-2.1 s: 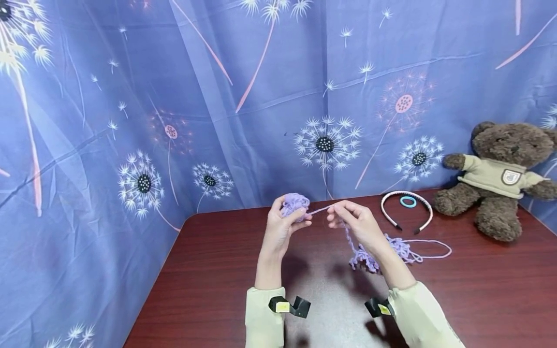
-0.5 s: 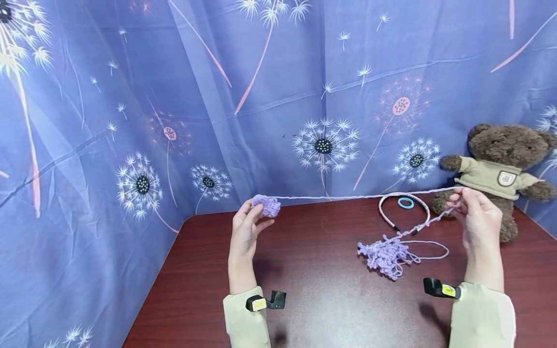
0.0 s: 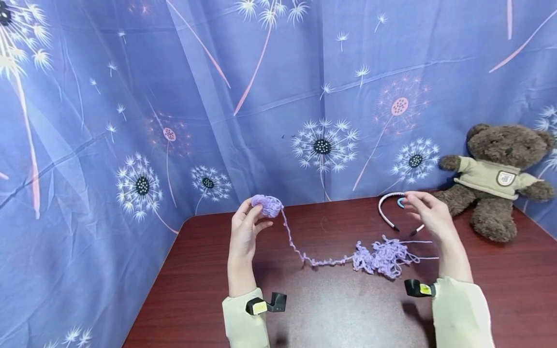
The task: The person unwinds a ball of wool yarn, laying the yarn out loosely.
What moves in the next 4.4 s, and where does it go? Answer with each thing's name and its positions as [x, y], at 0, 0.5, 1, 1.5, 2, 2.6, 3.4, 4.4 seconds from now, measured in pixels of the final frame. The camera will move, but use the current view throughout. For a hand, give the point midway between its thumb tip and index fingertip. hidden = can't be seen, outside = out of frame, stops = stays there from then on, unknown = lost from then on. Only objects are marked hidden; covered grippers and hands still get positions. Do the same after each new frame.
ball of purple yarn: [267, 205] [291, 211] [289, 211] [302, 215] [277, 204] [275, 204] [265, 203] [285, 198]
left hand: [265, 203] [289, 207] [287, 208] [298, 209] [273, 207] [272, 206] [259, 205] [281, 205]
right hand: [408, 195] [319, 218] [333, 212] [319, 221] [363, 196] [398, 186] [457, 183] [373, 198]

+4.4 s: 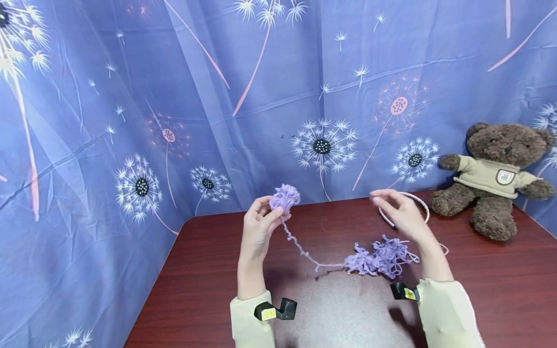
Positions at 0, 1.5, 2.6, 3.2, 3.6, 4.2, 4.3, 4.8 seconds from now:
ball of purple yarn: [285, 198] [302, 206] [289, 207] [273, 199] [267, 200] [267, 201] [266, 202] [259, 203]
left hand: [281, 205] [314, 211] [295, 213] [281, 200] [274, 203] [269, 205] [268, 205] [258, 202]
right hand: [373, 198] [312, 221] [380, 188] [376, 193] [412, 189] [439, 188] [442, 189] [460, 191]

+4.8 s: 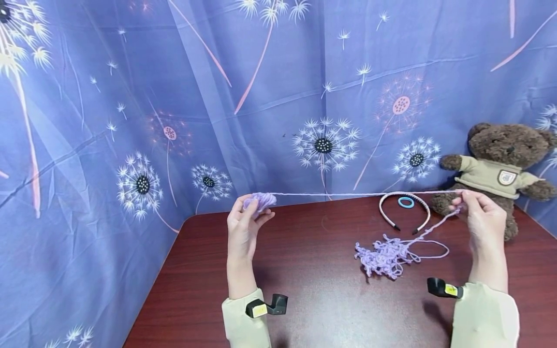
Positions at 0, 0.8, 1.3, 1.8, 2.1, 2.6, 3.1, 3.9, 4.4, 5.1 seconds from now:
ball of purple yarn: [260, 202] [280, 205] [304, 207] [315, 205] [305, 207] [284, 215] [276, 203] [349, 250] [350, 251] [303, 216]
left hand: [259, 200] [282, 202] [306, 204] [315, 205] [307, 203] [286, 210] [279, 204] [337, 232] [349, 250] [303, 218]
right hand: [462, 191] [383, 194] [322, 215] [320, 218] [321, 217] [358, 196] [398, 184] [390, 189] [381, 191] [410, 185]

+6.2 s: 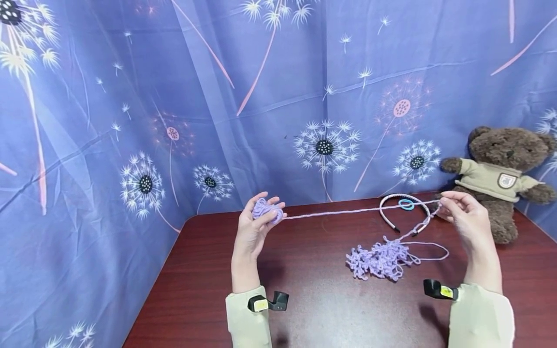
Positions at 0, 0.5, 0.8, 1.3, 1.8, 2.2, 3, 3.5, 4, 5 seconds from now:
ball of purple yarn: [267, 211] [287, 210] [297, 211] [317, 223] [300, 223] [326, 245] [368, 279] [370, 275] [355, 266] [288, 220]
left hand: [274, 202] [295, 207] [308, 208] [322, 216] [311, 216] [323, 225] [358, 264] [374, 279] [358, 270] [289, 224]
right hand: [443, 196] [351, 206] [310, 231] [327, 220] [342, 210] [365, 196] [360, 201] [363, 200] [385, 193] [431, 195]

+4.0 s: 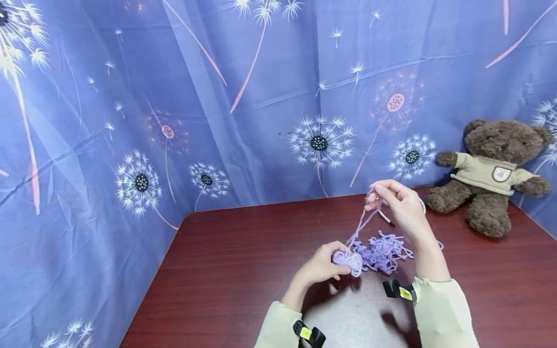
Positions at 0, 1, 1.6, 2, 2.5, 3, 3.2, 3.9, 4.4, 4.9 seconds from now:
ball of purple yarn: [348, 261] [282, 216] [298, 210] [303, 208] [292, 214] [276, 213] [284, 217] [278, 211] [268, 214] [277, 216]
left hand: [353, 264] [283, 220] [297, 216] [306, 218] [303, 215] [287, 214] [294, 219] [286, 215] [275, 217] [283, 218]
right hand: [377, 188] [424, 190] [306, 223] [311, 222] [304, 232] [331, 209] [351, 195] [378, 185] [411, 180] [371, 191]

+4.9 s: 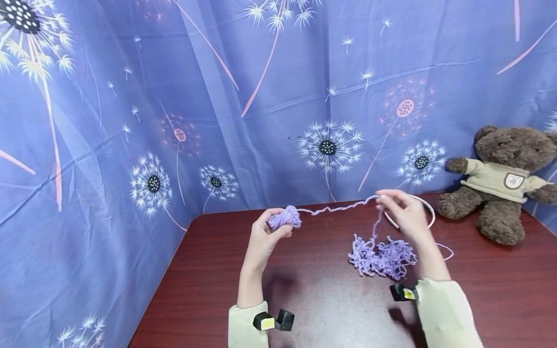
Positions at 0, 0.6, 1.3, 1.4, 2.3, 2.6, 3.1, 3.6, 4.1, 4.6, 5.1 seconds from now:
ball of purple yarn: [285, 218] [303, 223] [308, 231] [307, 230] [288, 229] [285, 228] [274, 224] [280, 225] [282, 222] [286, 221] [309, 234]
left hand: [292, 221] [309, 225] [319, 228] [317, 228] [295, 222] [294, 222] [278, 215] [281, 216] [285, 214] [289, 215] [312, 224]
right hand: [380, 196] [319, 224] [327, 219] [327, 220] [372, 197] [395, 190] [408, 188] [396, 195] [301, 238] [301, 241] [317, 225]

